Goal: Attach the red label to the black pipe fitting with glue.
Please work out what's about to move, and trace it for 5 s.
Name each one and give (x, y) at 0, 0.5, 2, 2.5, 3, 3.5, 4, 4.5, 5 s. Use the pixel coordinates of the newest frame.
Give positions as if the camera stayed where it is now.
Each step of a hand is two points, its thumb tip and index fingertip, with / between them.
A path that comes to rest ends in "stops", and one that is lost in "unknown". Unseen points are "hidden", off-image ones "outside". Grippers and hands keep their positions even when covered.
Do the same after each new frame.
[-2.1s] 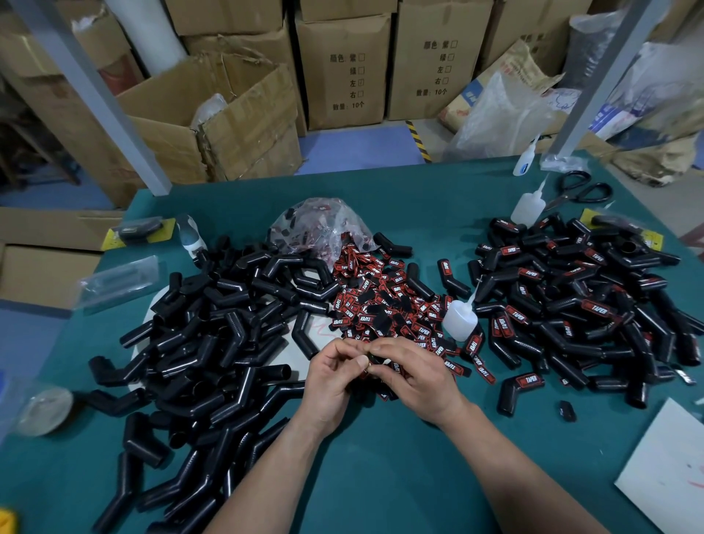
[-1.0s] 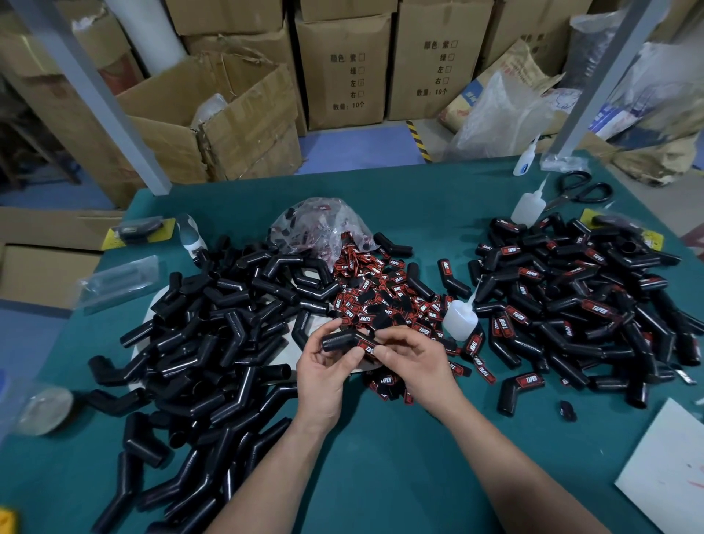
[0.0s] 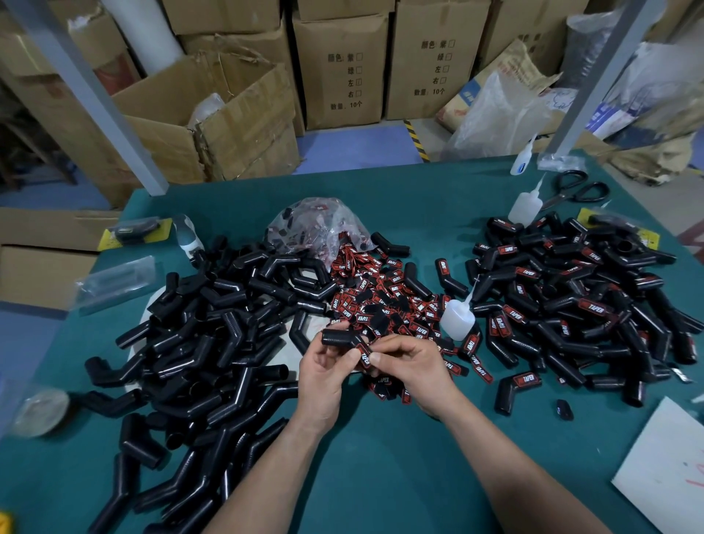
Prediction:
black pipe fitting with red label: (353, 341) (347, 347) (366, 351) (367, 352) (362, 353) (358, 359) stops
left hand: (359, 351)/(347, 326) (362, 350)/(340, 331) (359, 351)/(363, 334) (363, 353)/(365, 336) (364, 352)/(361, 337) (363, 355)/(365, 338) (362, 359)/(368, 344) stops
right hand: (370, 359)/(370, 353) (373, 343)/(375, 356) (374, 347)/(382, 325) (372, 352)/(382, 328) (381, 351)/(376, 339) (377, 354)/(373, 344) (374, 355)/(372, 347) (373, 356)/(372, 346) (379, 354)/(378, 347)

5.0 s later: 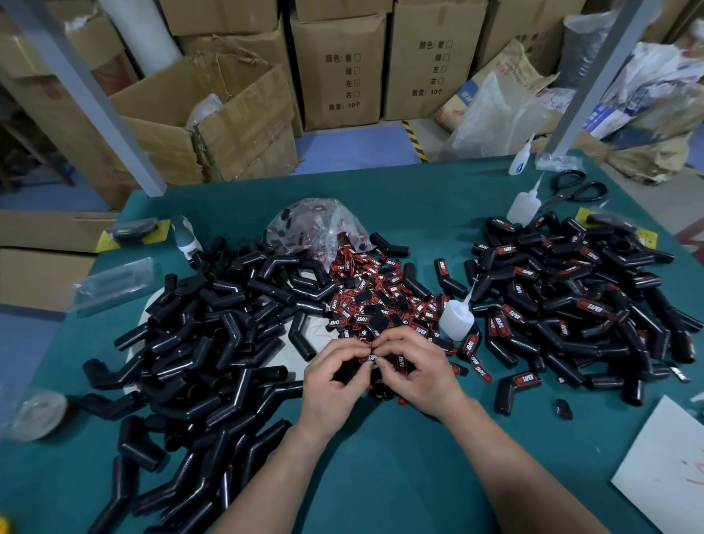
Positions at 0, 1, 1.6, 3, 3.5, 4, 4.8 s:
right hand: (379, 355)/(377, 347) (386, 349)/(388, 340) (381, 353)/(381, 324) (377, 357)/(380, 325) stops

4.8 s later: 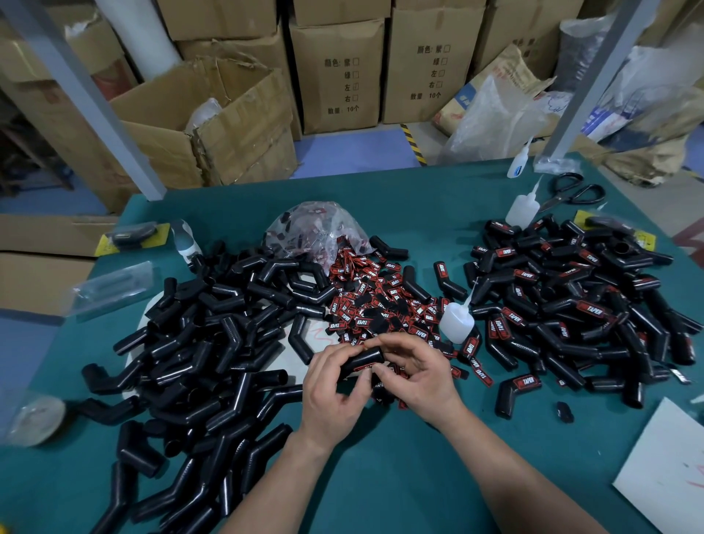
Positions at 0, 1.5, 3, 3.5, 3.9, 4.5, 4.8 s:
black pipe fitting with red label: (360, 361) (364, 355) (361, 382) (367, 382) (364, 405) (374, 422) (374, 422)
plain black pipe fitting: (297, 339) (297, 339) (302, 333) (350, 349) (332, 335) (360, 346) (370, 351)
left hand: (365, 366)/(359, 347) (371, 363)/(368, 350) (325, 347)/(315, 329) (351, 356)/(342, 341) (338, 342)/(327, 327) (364, 356)/(355, 341) (373, 365)/(365, 350)
right hand: (374, 365)/(379, 333) (381, 358)/(385, 332) (379, 386)/(381, 379) (380, 388)/(380, 377) (380, 406)/(378, 397) (382, 352)/(380, 337) (398, 336)/(393, 328)

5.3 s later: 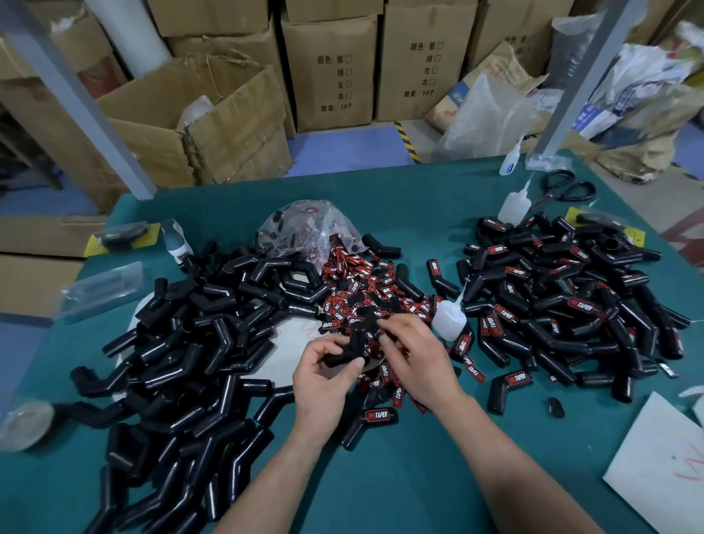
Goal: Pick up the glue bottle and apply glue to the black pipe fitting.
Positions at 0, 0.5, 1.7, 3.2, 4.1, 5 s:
plain black pipe fitting: (351, 351) (338, 360) (341, 343) (352, 345) stops
white plastic glue bottle: (449, 319) (449, 319) (396, 340) (453, 339) stops
left hand: (359, 362)/(342, 352) (362, 354)/(332, 349) (348, 348)/(337, 333) (358, 352)/(349, 331) stops
right hand: (384, 337)/(380, 324) (422, 326)/(433, 309) (392, 344)/(400, 328) (453, 334)/(456, 330) stops

